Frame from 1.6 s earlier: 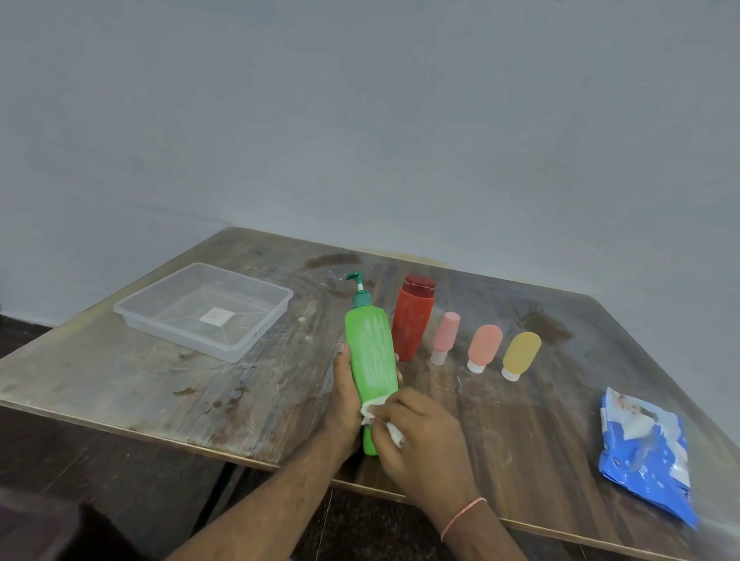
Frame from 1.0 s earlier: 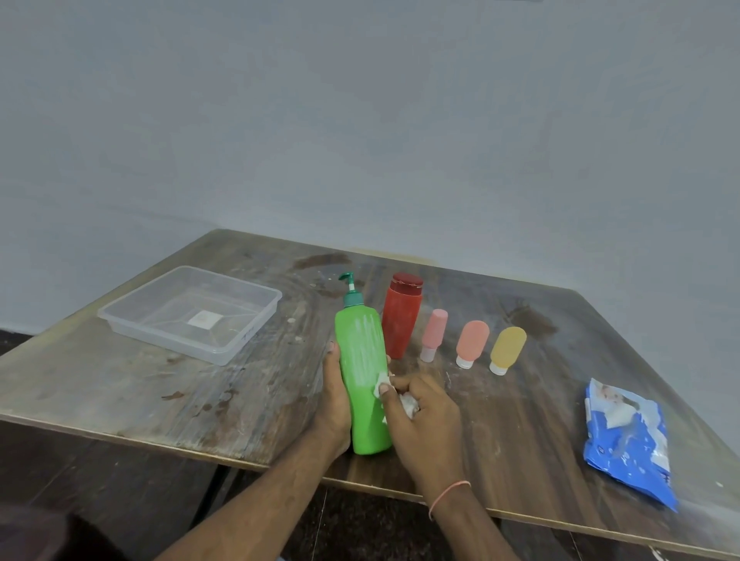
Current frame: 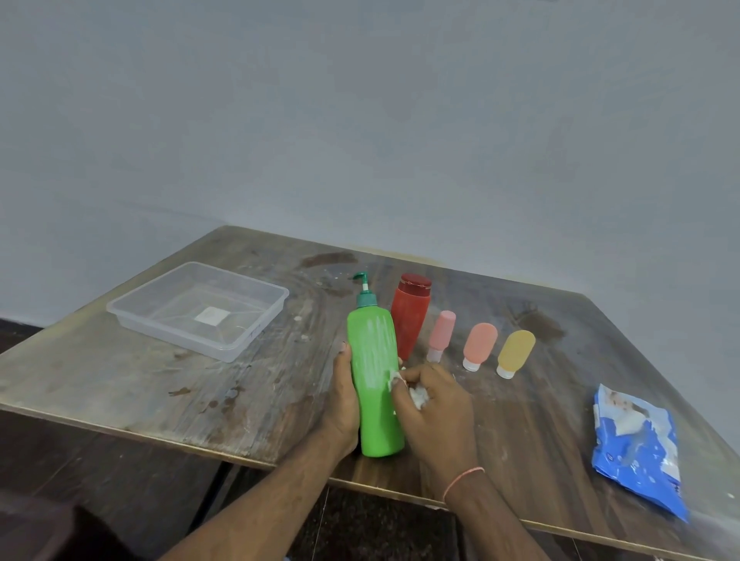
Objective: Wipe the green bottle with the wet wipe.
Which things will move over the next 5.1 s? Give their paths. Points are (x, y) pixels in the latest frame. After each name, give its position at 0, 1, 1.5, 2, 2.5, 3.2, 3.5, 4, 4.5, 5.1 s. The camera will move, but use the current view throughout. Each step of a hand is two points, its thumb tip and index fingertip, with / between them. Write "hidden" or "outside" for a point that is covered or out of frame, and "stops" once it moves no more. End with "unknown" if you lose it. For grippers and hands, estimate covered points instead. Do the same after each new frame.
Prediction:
white wet wipe: (409, 390) (371, 400) (370, 381) (392, 388) (385, 386) (380, 379) (383, 370) (363, 358) (367, 340) (375, 384)
left hand: (344, 345)/(394, 363) (352, 345)/(398, 365) (349, 352)/(391, 369) (344, 344)/(400, 361) (350, 346)/(405, 360) (353, 347)/(398, 360) (348, 355)/(394, 362) (357, 358)/(388, 359) (357, 354)/(391, 346) (353, 350)/(400, 364)
right hand: (396, 380)/(401, 387) (365, 398)/(361, 396) (364, 372)/(365, 373) (384, 379)/(387, 383) (378, 381)/(377, 379) (372, 376)/(375, 378) (374, 362)/(378, 370) (358, 357)/(361, 363) (364, 329)/(368, 335) (368, 375)/(372, 381)

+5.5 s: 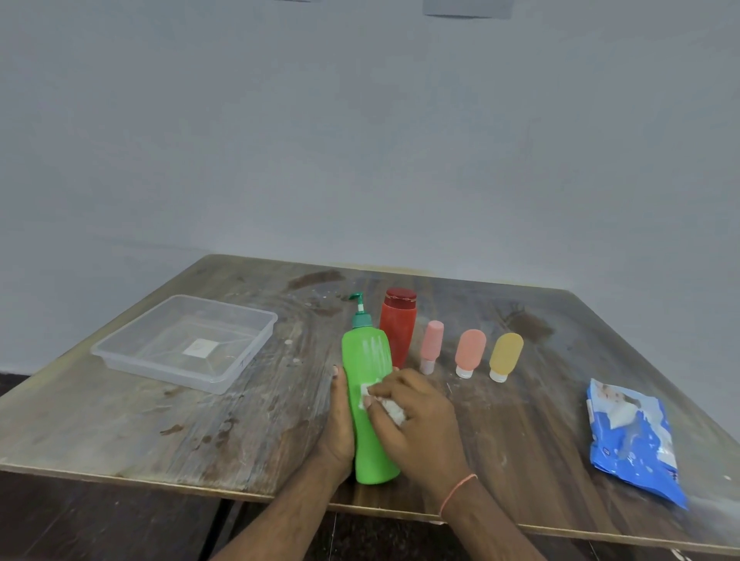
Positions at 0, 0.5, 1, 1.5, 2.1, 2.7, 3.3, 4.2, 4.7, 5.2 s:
white wet wipe: (382, 403) (410, 398) (401, 387) (407, 397) (404, 383) (402, 351) (376, 358) (375, 354) (374, 430) (393, 335)
left hand: (343, 369)/(397, 378) (350, 369)/(403, 380) (347, 370)/(398, 376) (350, 370)/(398, 373) (349, 368)/(402, 387) (349, 370)/(405, 399) (352, 366)/(404, 396) (347, 365)/(401, 391) (346, 370)/(395, 379) (354, 363)/(403, 398)
right hand: (374, 400)/(374, 396) (400, 392)/(401, 394) (393, 386)/(391, 384) (397, 389)/(399, 389) (396, 376)/(396, 375) (398, 348)/(396, 347) (381, 361)/(374, 354) (393, 358)/(381, 347) (391, 440)/(378, 438) (398, 341)/(395, 333)

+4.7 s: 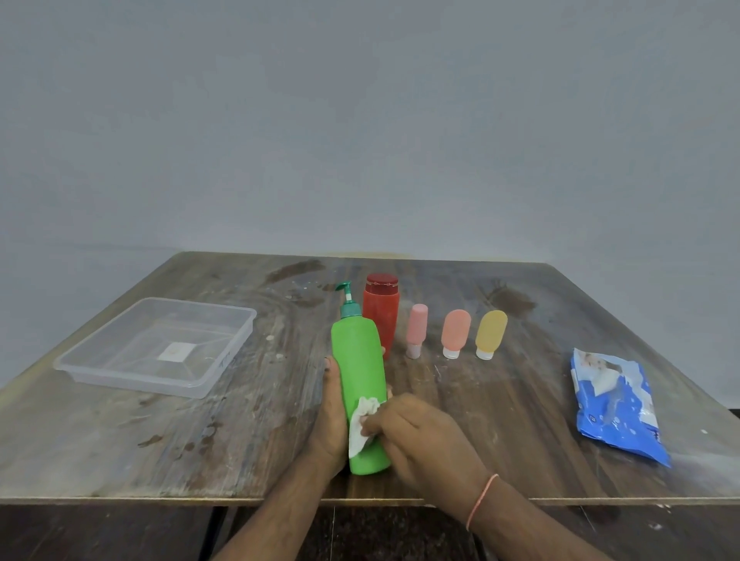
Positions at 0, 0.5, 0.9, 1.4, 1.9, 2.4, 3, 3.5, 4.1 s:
green pump bottle: (361, 382) (366, 387) (370, 388) (371, 389) (369, 391) (374, 385) (375, 384) (383, 389) (394, 407)
white wet wipe: (363, 421) (376, 323) (397, 349) (399, 376) (341, 350) (357, 453) (366, 431) (392, 421) (422, 343)
left hand: (330, 362)/(382, 366) (338, 354)/(391, 385) (344, 362)/(391, 389) (343, 363)/(391, 370) (345, 370)/(382, 380) (355, 360)/(398, 394) (363, 364)/(396, 386) (371, 377)/(400, 400) (424, 421)/(396, 354)
right hand: (381, 430)/(367, 429) (382, 328)/(377, 321) (397, 348)/(395, 339) (397, 383)/(393, 379) (362, 362)/(352, 366) (375, 460)/(366, 480) (382, 439)/(373, 450) (400, 426)/(394, 426) (394, 351)/(397, 328)

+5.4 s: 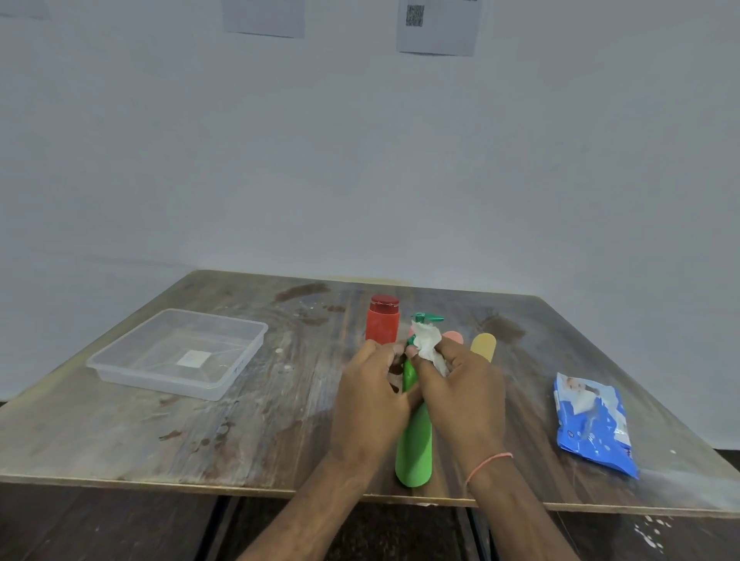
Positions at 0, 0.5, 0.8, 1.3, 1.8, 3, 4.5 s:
green pump bottle: (416, 407) (407, 408) (397, 405) (376, 391) (370, 385) (392, 374) (388, 387)
white wet wipe: (428, 345) (403, 361) (397, 372) (388, 420) (375, 371) (396, 401) (554, 432)
left hand: (431, 372)/(418, 336) (418, 376)/(425, 348) (399, 339)/(431, 346) (350, 333)/(379, 337) (355, 340)/(386, 347) (378, 331)/(403, 340) (397, 373)/(393, 332)
right hand: (419, 348)/(419, 359) (420, 390)/(417, 343) (401, 402)/(406, 354) (384, 458)/(409, 402) (360, 414)/(376, 357) (371, 446)/(381, 390) (478, 439)/(479, 395)

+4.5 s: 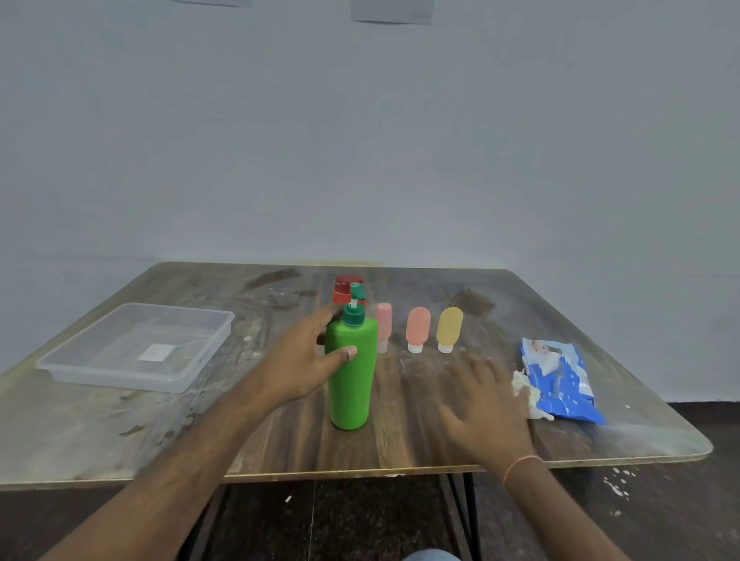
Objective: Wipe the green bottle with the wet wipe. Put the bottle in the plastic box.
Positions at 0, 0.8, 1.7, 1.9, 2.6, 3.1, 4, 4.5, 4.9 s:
green pump bottle: (351, 365) (294, 308) (292, 308) (292, 308) (292, 308) (292, 308) (94, 305) (65, 324) (55, 331)
red bottle: (345, 294) (345, 294) (345, 294) (345, 294) (345, 294) (345, 301) (160, 297) (98, 327) (88, 334)
left hand: (356, 350)/(353, 310) (286, 291)/(286, 267) (337, 437)/(328, 397) (334, 439)/(327, 399) (293, 385)/(299, 386) (288, 277)/(280, 262) (79, 257)/(58, 249) (52, 273)/(29, 268) (43, 272)/(20, 264)
right hand: (441, 409)/(443, 367) (375, 414)/(371, 386) (367, 423)/(375, 387) (368, 430)/(376, 393) (377, 371)/(386, 383) (346, 287)/(344, 271) (168, 258)/(152, 255) (99, 279)/(73, 282) (63, 295)/(48, 290)

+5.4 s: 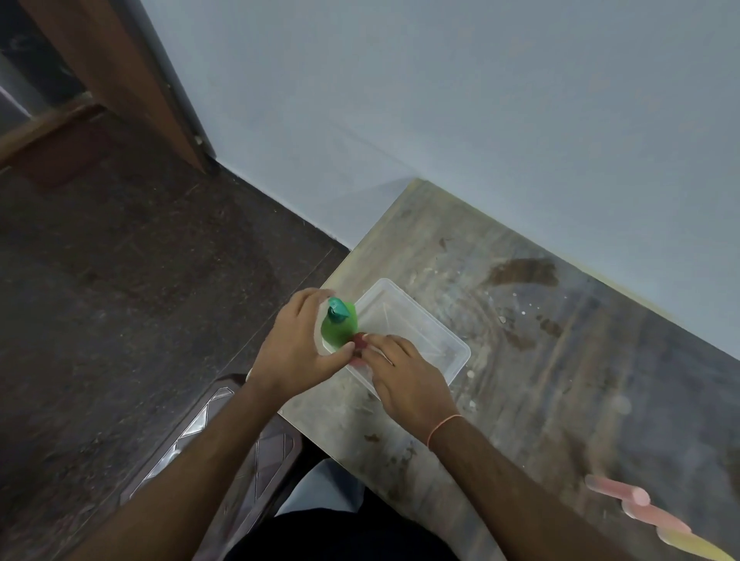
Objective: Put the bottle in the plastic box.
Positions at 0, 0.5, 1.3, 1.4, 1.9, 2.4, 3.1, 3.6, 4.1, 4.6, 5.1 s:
slim pink travel bottle: (617, 489) (617, 489) (615, 488) (611, 486) (537, 430) (386, 372) (368, 371) (371, 368) (372, 369) (372, 369) hidden
salmon oval travel bottle: (657, 516) (657, 516) (653, 516) (648, 514) (614, 486) (450, 399) (382, 384) stops
left hand: (351, 346)/(333, 297) (470, 401)/(486, 375) (647, 511)/(642, 483) (642, 505)/(636, 486) (563, 446)/(554, 419) (401, 382)/(391, 363) (379, 372)/(370, 354) (387, 381)/(375, 351) (411, 392)/(407, 364) (604, 486)/(612, 461) outside
right hand: (374, 371)/(359, 346) (498, 422)/(493, 387) outside/(695, 529) (695, 559)/(687, 524) (656, 505)/(638, 495) (477, 418)/(464, 403) (396, 389)/(384, 385) (398, 381)/(385, 378) (434, 391)/(423, 370) (618, 507)/(615, 478) outside

